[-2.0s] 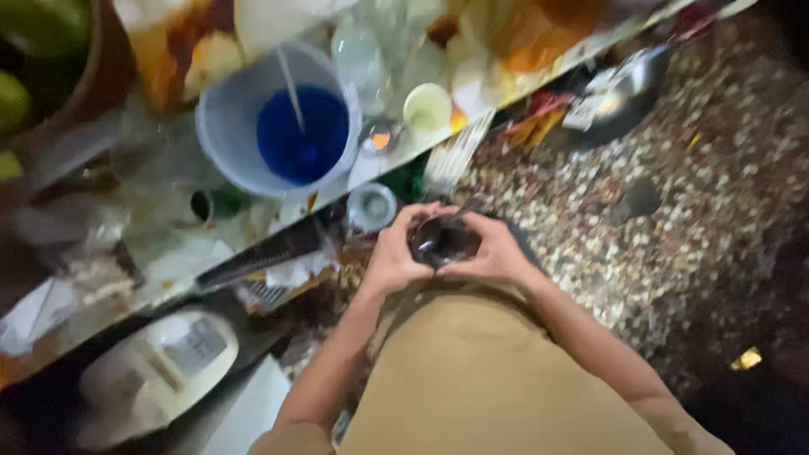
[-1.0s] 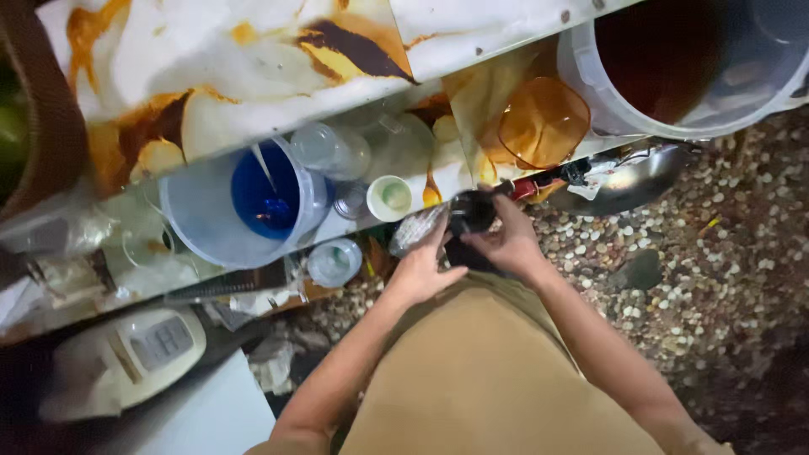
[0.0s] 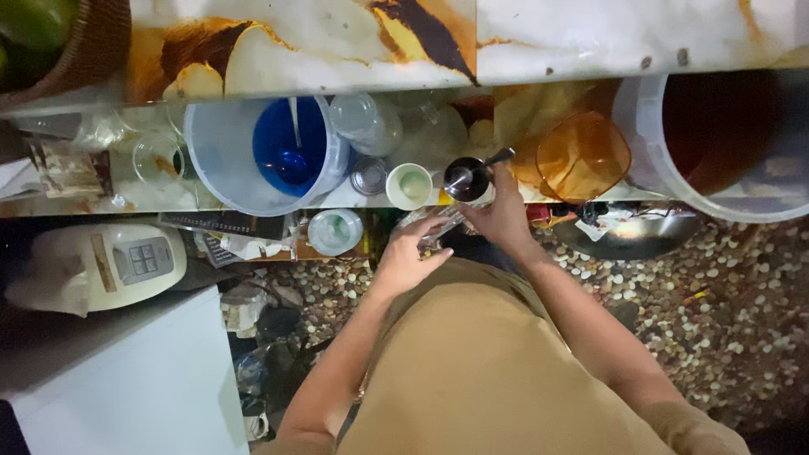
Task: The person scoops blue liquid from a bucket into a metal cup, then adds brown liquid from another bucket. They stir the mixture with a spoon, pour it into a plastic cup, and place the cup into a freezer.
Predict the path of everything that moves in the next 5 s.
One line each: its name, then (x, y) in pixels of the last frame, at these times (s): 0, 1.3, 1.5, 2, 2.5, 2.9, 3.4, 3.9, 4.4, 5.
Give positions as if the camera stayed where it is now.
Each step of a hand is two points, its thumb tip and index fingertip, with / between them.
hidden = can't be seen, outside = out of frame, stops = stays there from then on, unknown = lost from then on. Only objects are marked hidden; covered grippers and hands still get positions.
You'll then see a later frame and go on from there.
metal cup: (469, 182) (463, 181) (463, 181) (463, 181) (484, 200) (337, 225) (285, 226) (285, 215) (290, 215) (297, 220)
metal spoon: (487, 164) (486, 165) (486, 165) (486, 165) (506, 169) (314, 191) (251, 200) (258, 182) (264, 182) (273, 186)
long steel ladle: (296, 126) (296, 126) (296, 126) (296, 126) (296, 126) (296, 126) (296, 126) (315, 96) (303, 143) (309, 152)
left hand: (449, 253)/(445, 217) (379, 256)/(380, 242) (390, 258)/(390, 230) (440, 257)/(447, 220) (449, 267)/(435, 192) (397, 249)/(356, 192) (339, 235)/(290, 200) (343, 226)/(295, 191) (341, 226)/(296, 191) (347, 230)/(302, 191)
right hand: (460, 207)/(489, 166) (396, 238)/(398, 221) (404, 218)/(406, 200) (474, 205)/(483, 191) (509, 238)/(503, 228) (395, 250)/(377, 241) (310, 151)/(287, 112) (326, 126)/(322, 54) (317, 152)/(307, 144) (317, 145)/(308, 136)

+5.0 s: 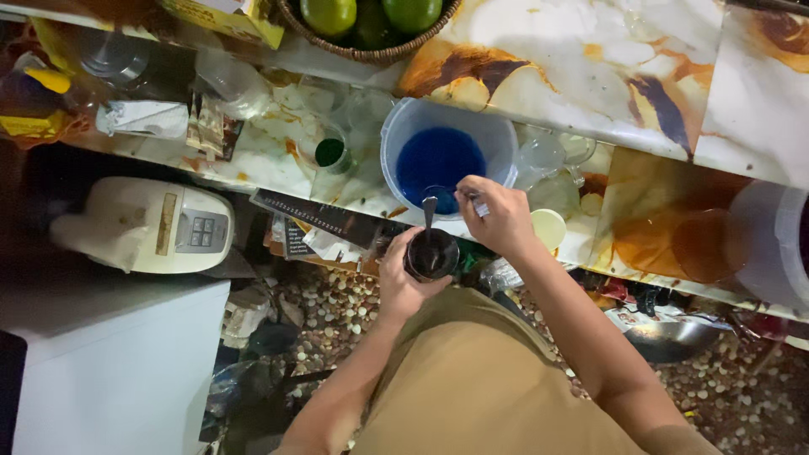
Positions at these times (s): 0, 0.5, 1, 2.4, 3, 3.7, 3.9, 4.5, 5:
metal cup: (431, 255) (432, 265) (433, 269) (437, 264) (439, 263) (415, 250) (411, 247) (405, 240) (408, 235)
metal spoon: (429, 220) (435, 231) (438, 235) (449, 230) (451, 228) (409, 216) (398, 214) (373, 223) (388, 207)
long steel ladle: (465, 200) (471, 183) (477, 182) (474, 182) (486, 187) (495, 181) (496, 180) (503, 180) (505, 179)
left hand: (449, 276)/(422, 229) (453, 285)/(424, 239) (451, 290)/(426, 241) (454, 283)/(425, 237) (454, 284)/(426, 237) (442, 260)/(399, 232) (440, 255)/(393, 229) (435, 250)/(385, 223) (437, 245)/(391, 219)
right hand: (460, 194)/(461, 185) (506, 176)/(513, 173) (514, 175)/(527, 171) (506, 175)/(515, 174) (522, 180)/(534, 177) (537, 174)/(554, 171) (541, 172)/(558, 169) (547, 173)/(562, 169) (554, 172)/(571, 166)

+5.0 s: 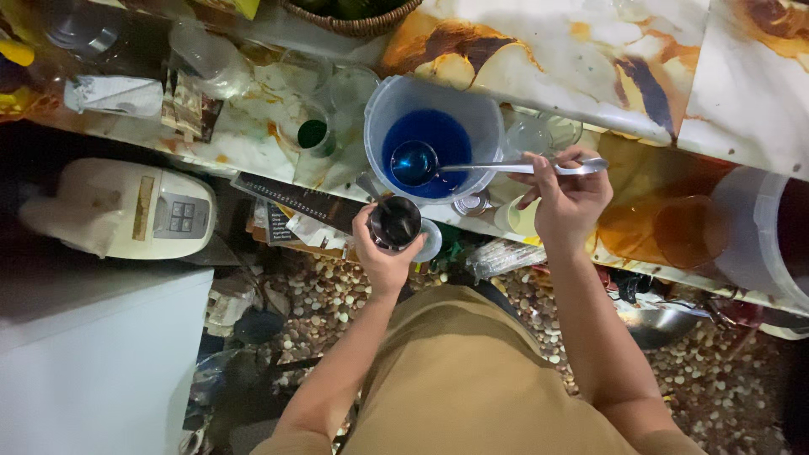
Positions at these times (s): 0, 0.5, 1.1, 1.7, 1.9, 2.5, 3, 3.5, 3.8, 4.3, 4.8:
metal cup: (394, 222) (395, 222) (385, 227) (390, 228) (391, 229) (389, 228) (374, 226) (400, 239) (462, 256) (598, 304) (651, 317)
metal spoon: (374, 193) (374, 191) (365, 180) (368, 170) (368, 174) (368, 184) (360, 182) (399, 198) (468, 215) (599, 266) (665, 289)
long steel ladle: (493, 167) (516, 173) (505, 200) (492, 207) (491, 210) (492, 228) (474, 224) (535, 258) (601, 293) (772, 363) (765, 307)
left hand: (425, 233)/(378, 207) (426, 235)/(378, 207) (420, 228)/(367, 200) (419, 229)/(370, 200) (422, 232)/(373, 204) (418, 238)/(368, 207) (400, 239)/(358, 205) (424, 256)/(390, 212) (483, 280)/(461, 223) (612, 332)/(600, 273) (651, 342)/(661, 290)
right hand: (542, 160)/(559, 155) (581, 162)/(605, 154) (561, 194)/(586, 181) (546, 210)/(562, 202) (549, 221)/(562, 217) (565, 236)/(580, 252) (550, 245)/(571, 245) (617, 306)/(634, 314) (699, 364)/(715, 377) outside outside

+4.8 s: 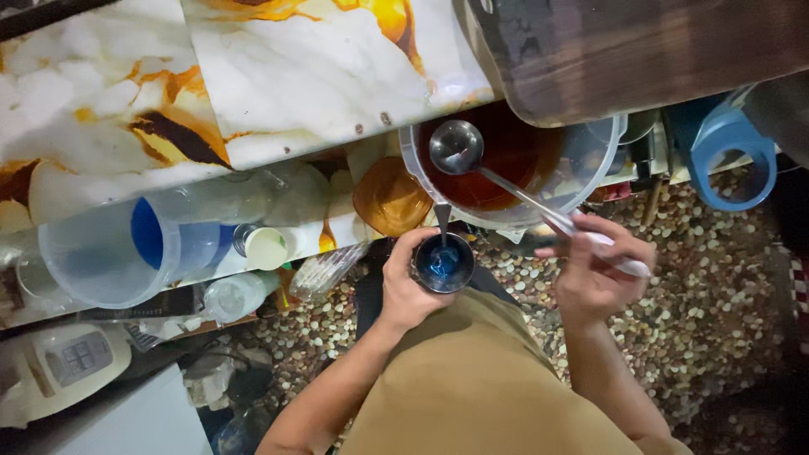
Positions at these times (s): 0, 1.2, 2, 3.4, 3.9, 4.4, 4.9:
metal cup: (441, 263) (441, 245) (448, 241) (438, 244) (433, 243) (435, 248) (439, 249)
metal spoon: (444, 227) (430, 211) (434, 206) (419, 189) (418, 202) (423, 211) (430, 214)
long steel ladle: (531, 202) (530, 190) (594, 231) (560, 247) (536, 274) (596, 226) (520, 190)
left hand: (456, 285)/(435, 233) (463, 259)/(427, 217) (469, 257)/(431, 215) (460, 252)/(421, 211) (456, 257)/(417, 215) (457, 262)/(422, 222) (459, 263)/(426, 223)
right hand: (582, 233)/(609, 238) (583, 208)/(612, 213) (693, 258)/(736, 273) (671, 280)/(716, 287) (654, 347)/(656, 337) (728, 257)/(752, 258) (564, 221)/(584, 234)

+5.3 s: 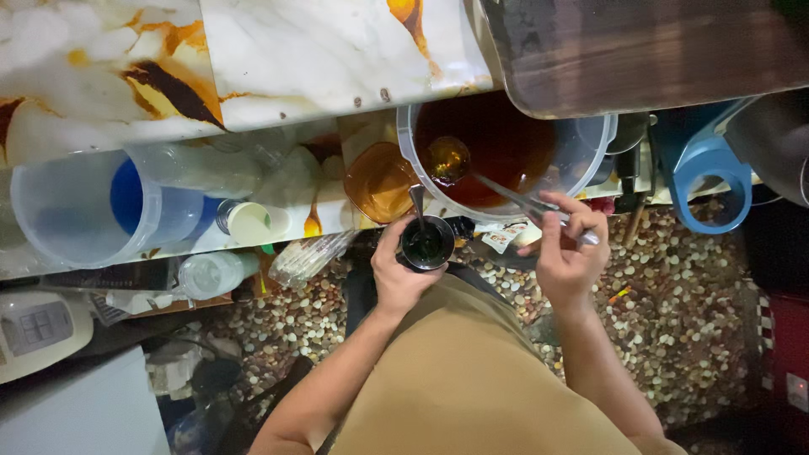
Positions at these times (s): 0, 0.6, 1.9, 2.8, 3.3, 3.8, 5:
metal cup: (426, 244) (430, 245) (431, 243) (423, 241) (410, 242) (397, 255) (354, 282)
metal spoon: (420, 210) (424, 208) (419, 193) (409, 190) (399, 205) (390, 222) (363, 244)
long steel ladle: (509, 193) (528, 203) (583, 271) (558, 290) (544, 223) (487, 185) (431, 127)
left hand: (443, 261)/(416, 217) (449, 259)/(420, 217) (452, 259)/(421, 215) (444, 258)/(409, 213) (433, 258)/(395, 215) (416, 267)/(381, 223) (368, 302)/(347, 250)
right hand: (552, 216)/(572, 224) (595, 223)/(614, 233) (682, 300)/(704, 315) (678, 395)/(697, 387) (652, 319)/(653, 312) (508, 194)/(517, 204) (427, 269)/(441, 234)

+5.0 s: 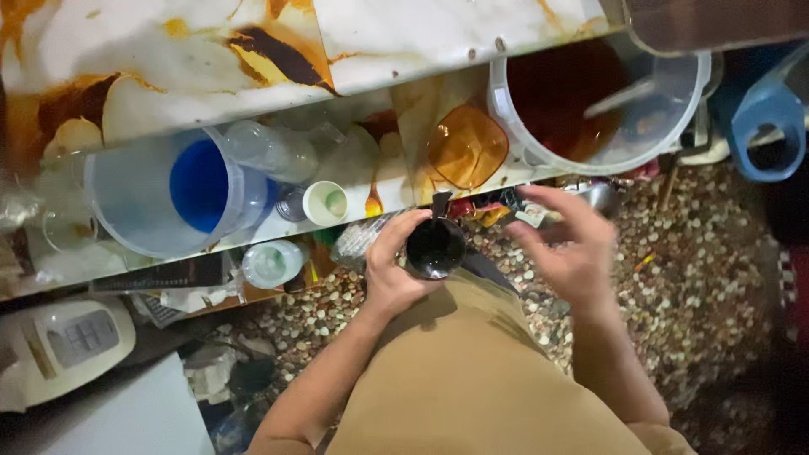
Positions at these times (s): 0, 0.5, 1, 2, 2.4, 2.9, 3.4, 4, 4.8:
metal cup: (434, 249) (403, 277) (350, 290) (330, 278) (330, 272) (310, 278) (280, 286) (285, 278) (325, 273)
metal spoon: (440, 210) (426, 251) (396, 282) (346, 292) (355, 270) (329, 273) (314, 279) (318, 260) (350, 255)
left hand: (446, 268)/(426, 216) (411, 301)/(396, 241) (365, 305)/(337, 260) (345, 296)/(313, 245) (339, 286)/(310, 242) (329, 293)/(283, 254) (305, 299)/(247, 263) (310, 287)/(249, 257) (350, 277)/(287, 257)
right hand: (512, 227)/(526, 189) (418, 258)/(414, 247) (405, 274)/(423, 268) (385, 309)/(384, 313) (359, 268)/(364, 270) (335, 270)/(346, 272) (323, 267)/(337, 274) (328, 258)/(339, 265) (362, 253)/(378, 256)

